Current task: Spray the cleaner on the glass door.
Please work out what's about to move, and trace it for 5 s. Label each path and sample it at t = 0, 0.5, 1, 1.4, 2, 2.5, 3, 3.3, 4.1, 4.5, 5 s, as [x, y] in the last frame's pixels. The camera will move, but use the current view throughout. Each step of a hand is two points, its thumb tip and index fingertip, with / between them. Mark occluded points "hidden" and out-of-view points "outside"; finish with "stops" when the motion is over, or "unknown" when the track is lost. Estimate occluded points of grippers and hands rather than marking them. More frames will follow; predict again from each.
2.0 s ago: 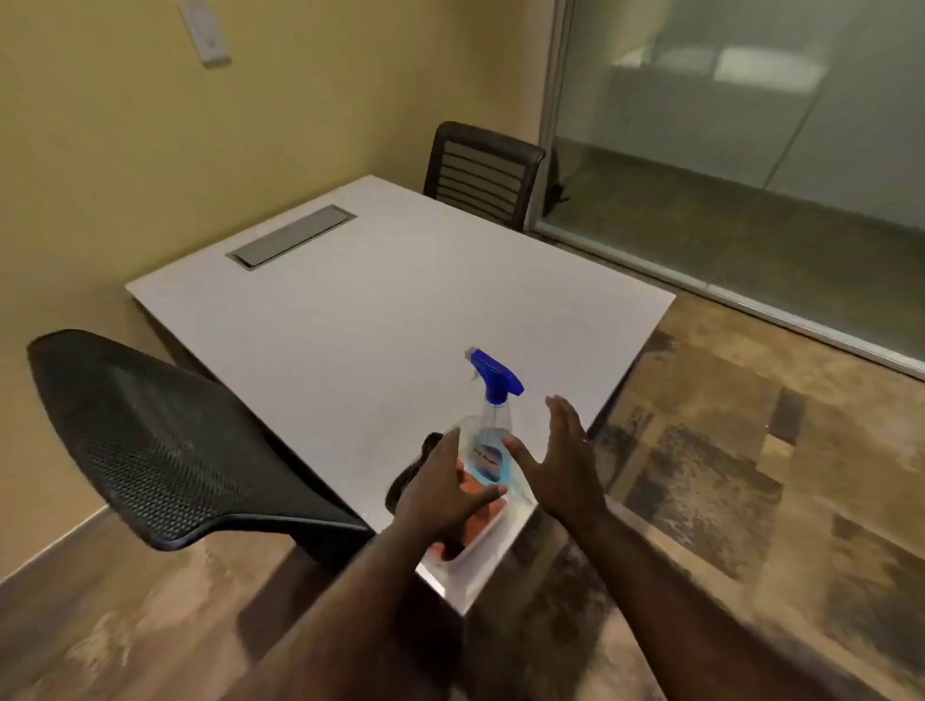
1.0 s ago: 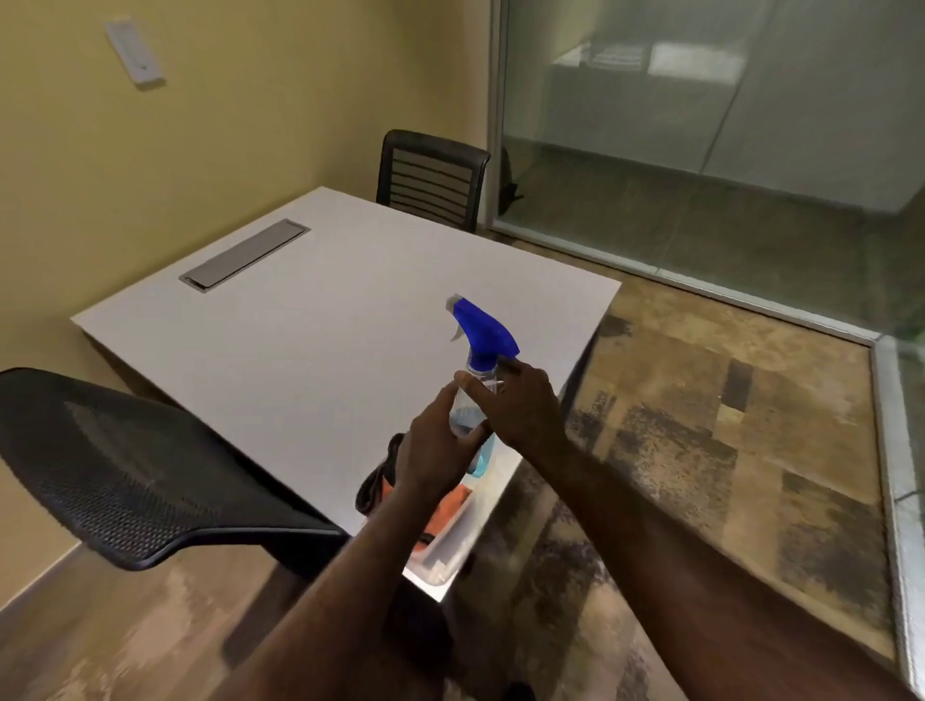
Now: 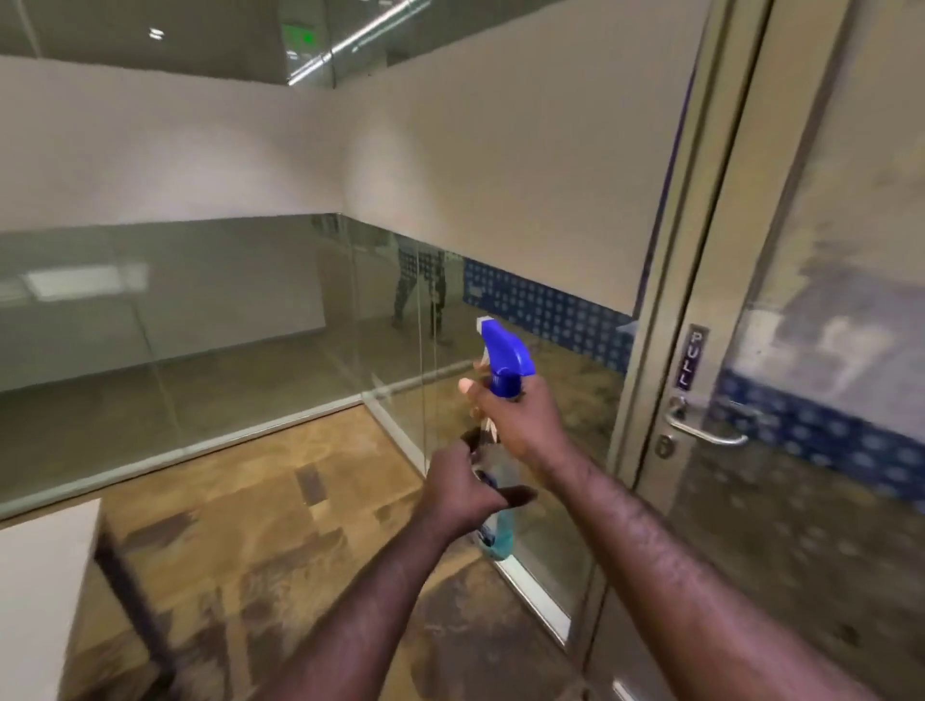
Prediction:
clear spray bottle with blue trigger head: [497, 441] [777, 427] [870, 386] [882, 385] [885, 351] outside outside outside outside outside outside
left hand: [535, 497]/[502, 449] [813, 490]/[777, 436] [882, 444]/[868, 411] [894, 437]/[892, 401] [912, 400]/[902, 360] outside outside outside outside outside outside
right hand: [463, 385]/[477, 389] [765, 356]/[775, 365] [861, 307]/[875, 315] [885, 319]/[892, 321] [889, 284]/[899, 279] outside outside outside outside outside outside

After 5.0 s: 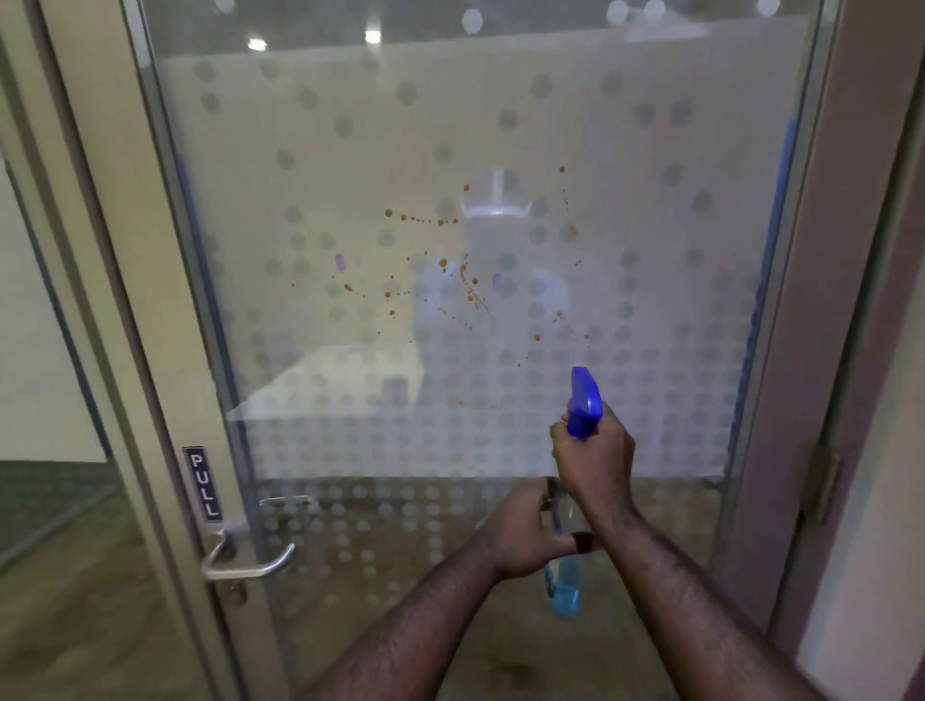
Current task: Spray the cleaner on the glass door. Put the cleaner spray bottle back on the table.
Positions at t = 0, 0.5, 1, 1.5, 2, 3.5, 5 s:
clear spray bottle with blue trigger head: [571, 496] [467, 491] [386, 564] outside hidden hidden hidden
left hand: [599, 542]/[579, 507] [495, 537]/[483, 497] [421, 616]/[399, 561] outside unknown
right hand: [560, 430]/[566, 423] [444, 432]/[447, 424] [349, 510]/[349, 489] outside unknown

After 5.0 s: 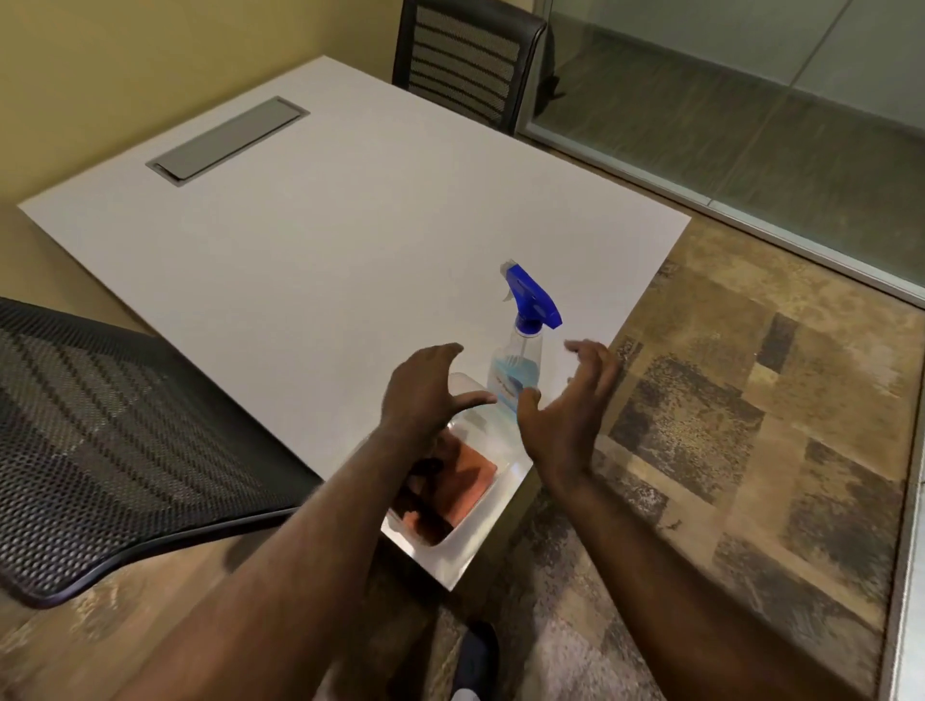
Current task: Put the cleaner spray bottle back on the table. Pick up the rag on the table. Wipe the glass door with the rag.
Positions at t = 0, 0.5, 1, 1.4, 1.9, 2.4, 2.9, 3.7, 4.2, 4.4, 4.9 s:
orange rag with black trim: [442, 486] [442, 486] [434, 495] [431, 494] [430, 506] hidden hidden hidden hidden hidden hidden
left hand: [495, 397]/[459, 349] [442, 435]/[437, 427] [434, 441]/[437, 431] [445, 425]/[438, 424] [392, 417]/[403, 402] [835, 671]/outside unknown
right hand: [524, 387]/[563, 346] [453, 456]/[463, 452] [454, 461]/[458, 456] [454, 456]/[452, 452] [494, 458]/[497, 444] unknown

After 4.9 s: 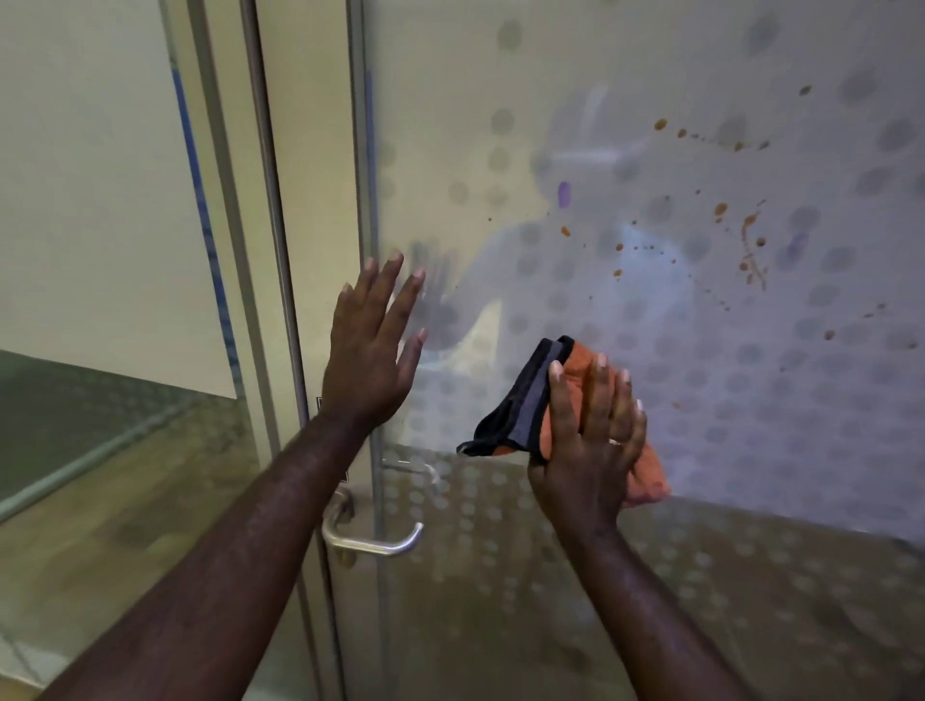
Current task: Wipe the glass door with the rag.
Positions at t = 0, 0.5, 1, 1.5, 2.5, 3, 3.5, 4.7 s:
orange rag with black trim: [567, 422] [552, 447] [517, 454] [477, 440] [580, 390] [526, 394] [474, 340] [620, 229]
left hand: [417, 326]/[411, 267] [417, 308]/[407, 251] [420, 286]/[410, 229] [410, 282]/[401, 228] [447, 302]/[424, 243] [427, 317]/[393, 246] [398, 314]/[364, 242] [470, 301]/[421, 219]
right hand: [537, 438]/[560, 363] [539, 458]/[525, 403] [496, 465]/[488, 409] [472, 438]/[463, 397] [555, 389]/[592, 330] [502, 401]/[509, 333] [462, 349]/[434, 298] [557, 223]/[659, 149]

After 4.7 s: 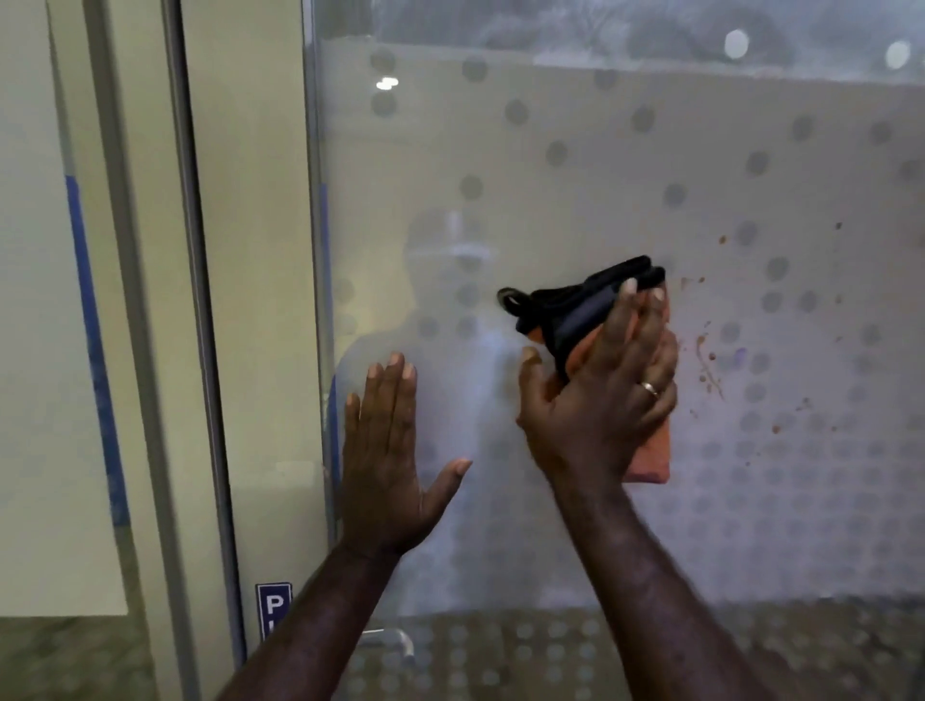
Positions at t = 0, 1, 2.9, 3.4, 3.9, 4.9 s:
orange rag with black trim: [607, 358] [685, 376] hidden hidden [831, 586] [520, 453]
left hand: [464, 444]/[402, 361] [510, 393]/[460, 310] unknown
right hand: [541, 354]/[632, 289] [632, 379]/[692, 334] unknown

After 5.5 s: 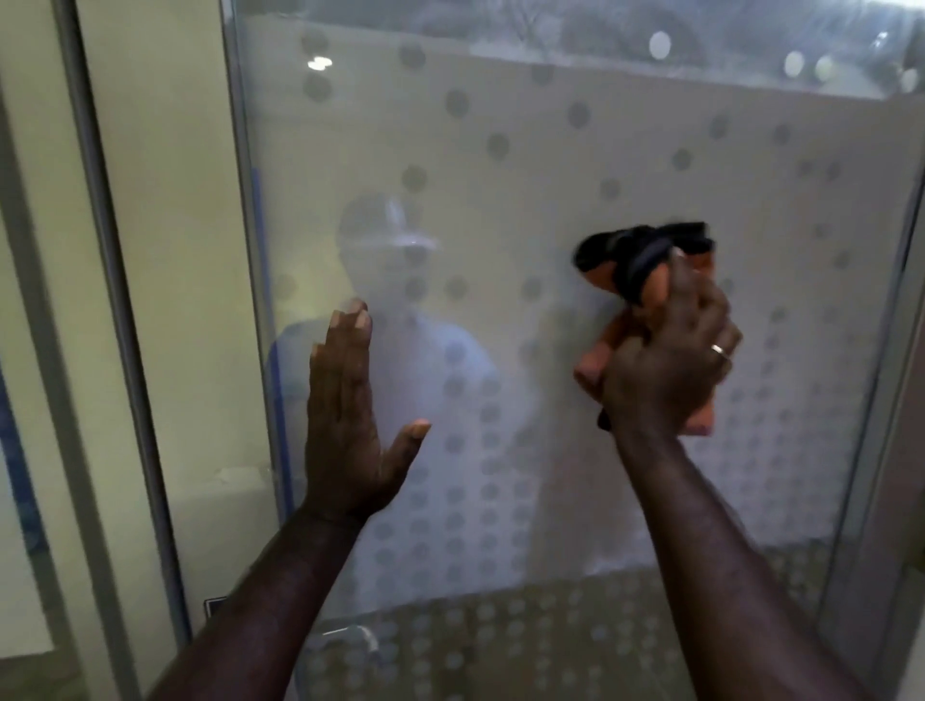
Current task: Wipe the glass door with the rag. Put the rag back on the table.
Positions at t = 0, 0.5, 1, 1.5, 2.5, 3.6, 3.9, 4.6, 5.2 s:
orange rag with black trim: [653, 321] [520, 570] outside hidden hidden hidden hidden hidden hidden
left hand: [419, 400]/[351, 319] [404, 634]/[348, 519] outside unknown
right hand: [645, 331]/[694, 264] [513, 626]/[522, 530] outside unknown

